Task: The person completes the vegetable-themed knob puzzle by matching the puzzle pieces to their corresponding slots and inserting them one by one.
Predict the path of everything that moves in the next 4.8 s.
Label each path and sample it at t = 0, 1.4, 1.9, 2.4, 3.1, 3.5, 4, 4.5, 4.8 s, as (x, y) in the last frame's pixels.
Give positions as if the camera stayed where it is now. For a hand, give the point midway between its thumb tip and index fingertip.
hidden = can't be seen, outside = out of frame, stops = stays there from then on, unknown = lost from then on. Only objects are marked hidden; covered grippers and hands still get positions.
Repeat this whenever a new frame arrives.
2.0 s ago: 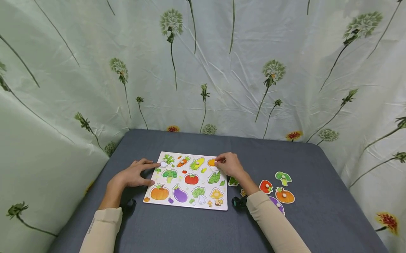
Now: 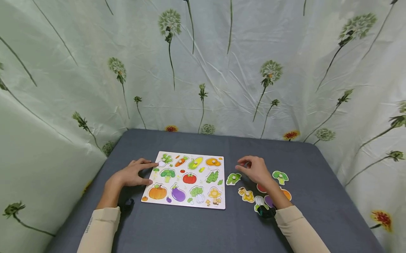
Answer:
broccoli puzzle piece: (280, 177) (280, 177) (280, 177) (280, 176) (279, 176) (276, 175) (267, 170) (256, 169) (246, 167)
right hand: (236, 166) (277, 177) (281, 181) (280, 178) (280, 177) (277, 175) (268, 171) (257, 170) (247, 169)

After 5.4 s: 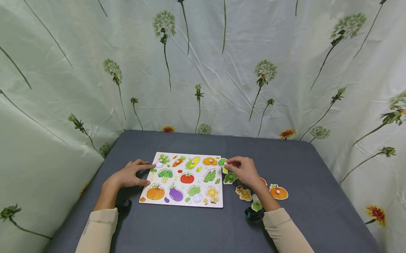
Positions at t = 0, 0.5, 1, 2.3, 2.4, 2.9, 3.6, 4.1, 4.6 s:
broccoli puzzle piece: (224, 164) (210, 164) (198, 168) (167, 173) (165, 173) stops
right hand: (224, 166) (209, 166) (197, 170) (165, 174) (164, 174) stops

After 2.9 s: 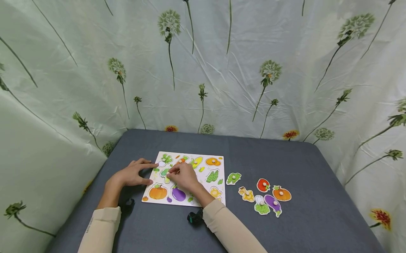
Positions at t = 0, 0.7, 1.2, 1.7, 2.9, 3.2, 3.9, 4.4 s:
right hand: (165, 176) (164, 175) (164, 175) (165, 175) (199, 172) (223, 172) (258, 176) (266, 183)

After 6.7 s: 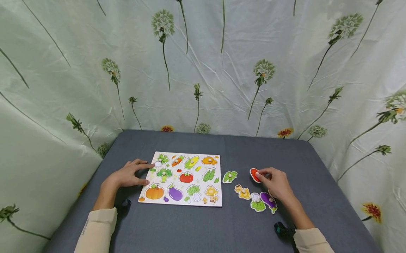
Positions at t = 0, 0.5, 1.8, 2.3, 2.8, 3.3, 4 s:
red tomato puzzle piece: (256, 175) (249, 171) (220, 168) (210, 169) (202, 170) (194, 173) (185, 177)
right hand: (257, 175) (249, 172) (219, 168) (209, 170) (200, 171) (191, 174) (183, 177)

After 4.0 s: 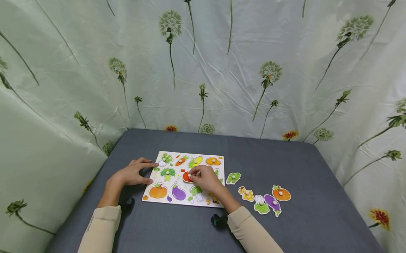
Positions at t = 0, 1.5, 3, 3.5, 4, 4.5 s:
right hand: (186, 177) (187, 178) (224, 173) (232, 175) (232, 178) (232, 179)

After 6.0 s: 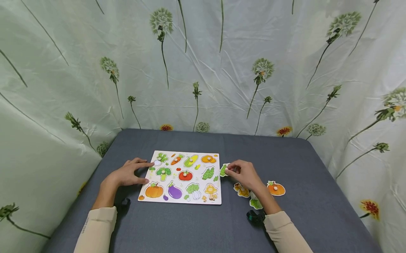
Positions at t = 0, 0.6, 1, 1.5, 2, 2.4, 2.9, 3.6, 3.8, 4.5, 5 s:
green pea pod puzzle piece: (226, 170) (215, 170) (209, 172) stops
right hand: (225, 172) (214, 171) (208, 174) (206, 175) (207, 175) (207, 175) (206, 175) (212, 174) (216, 174) (233, 175) (251, 179)

